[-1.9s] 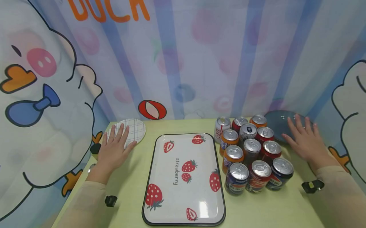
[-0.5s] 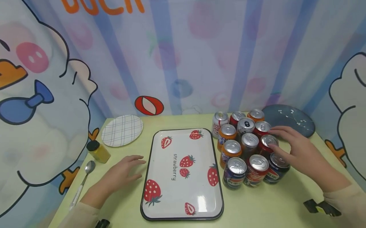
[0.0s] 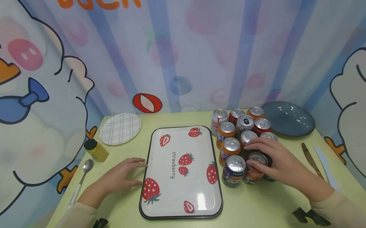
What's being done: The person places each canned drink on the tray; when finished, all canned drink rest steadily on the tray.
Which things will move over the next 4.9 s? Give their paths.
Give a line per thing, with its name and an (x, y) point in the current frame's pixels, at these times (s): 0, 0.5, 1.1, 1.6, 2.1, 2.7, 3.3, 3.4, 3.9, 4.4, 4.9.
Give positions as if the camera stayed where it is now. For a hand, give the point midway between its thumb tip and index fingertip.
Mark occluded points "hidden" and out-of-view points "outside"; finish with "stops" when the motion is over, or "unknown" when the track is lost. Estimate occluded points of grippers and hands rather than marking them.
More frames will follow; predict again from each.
blue Pepsi can: (234, 171) (234, 171) (235, 172) (222, 167) (192, 157) (170, 137) (163, 134) stops
right hand: (242, 154) (231, 162) (232, 166) (221, 162) (191, 150) (169, 130) (162, 127) (162, 127) (171, 139) (194, 157) (226, 164)

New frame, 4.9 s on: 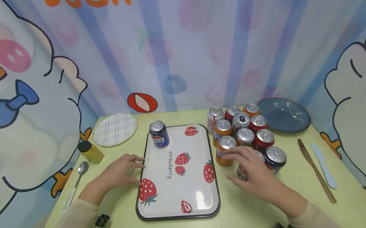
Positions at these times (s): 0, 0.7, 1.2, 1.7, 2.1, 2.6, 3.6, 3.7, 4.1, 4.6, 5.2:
red Coca-Cola can: (249, 167) (251, 166) (250, 168) (224, 171) (197, 160) (184, 137) (179, 134) stops
right hand: (222, 163) (247, 158) (245, 161) (222, 164) (195, 153) (182, 130) (178, 129) (179, 132) (195, 146) (237, 153) (264, 154)

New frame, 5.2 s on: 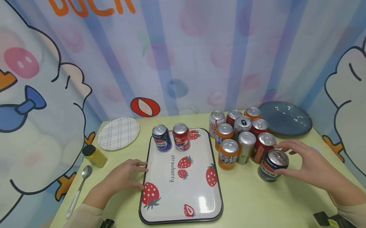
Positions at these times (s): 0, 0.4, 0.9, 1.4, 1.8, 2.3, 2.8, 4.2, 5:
dark blue Pepsi can: (273, 165) (273, 165) (262, 171) (227, 164) (208, 142) (202, 136) (199, 136) stops
right hand: (266, 156) (266, 157) (256, 163) (226, 157) (206, 137) (198, 130) (195, 129) (225, 146) (220, 146)

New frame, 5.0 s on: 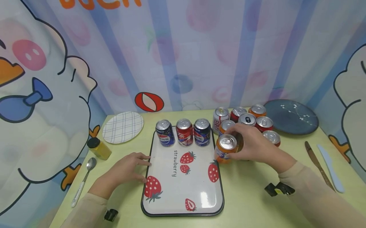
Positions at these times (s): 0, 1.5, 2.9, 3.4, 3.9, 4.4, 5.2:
orange Fanta can: (225, 149) (165, 151) stops
slim pale green can: (249, 140) (249, 140) (249, 140) (248, 143) (240, 146) (202, 146) (185, 146)
right hand: (223, 143) (164, 143) (235, 136) (244, 137) (237, 140) (201, 140) (183, 137)

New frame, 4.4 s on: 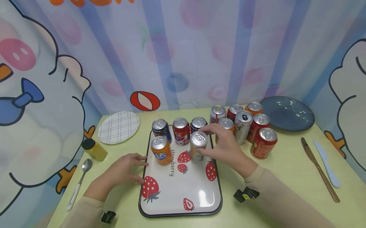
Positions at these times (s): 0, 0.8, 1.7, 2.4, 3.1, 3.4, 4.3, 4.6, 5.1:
slim pale green can: (198, 146) (182, 145) stops
red soda can: (264, 143) (264, 143) (264, 143) (264, 143) (262, 145) (249, 149) (203, 147) (201, 145) (200, 145)
right hand: (198, 139) (180, 136) (221, 127) (252, 135) (257, 139) (244, 141) (199, 139) (198, 138) (217, 139)

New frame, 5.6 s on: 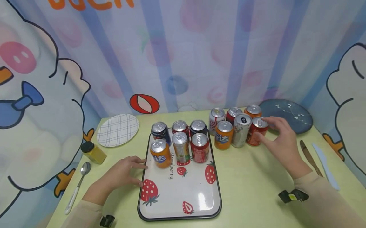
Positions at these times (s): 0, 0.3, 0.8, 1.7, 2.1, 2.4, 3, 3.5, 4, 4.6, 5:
red soda can: (257, 131) (257, 131) (257, 132) (241, 160) (203, 166) (178, 171) (159, 174) stops
right hand: (252, 127) (256, 124) (253, 125) (236, 151) (199, 158) (176, 164) (158, 166) (170, 165) (221, 145) (241, 123) (240, 123)

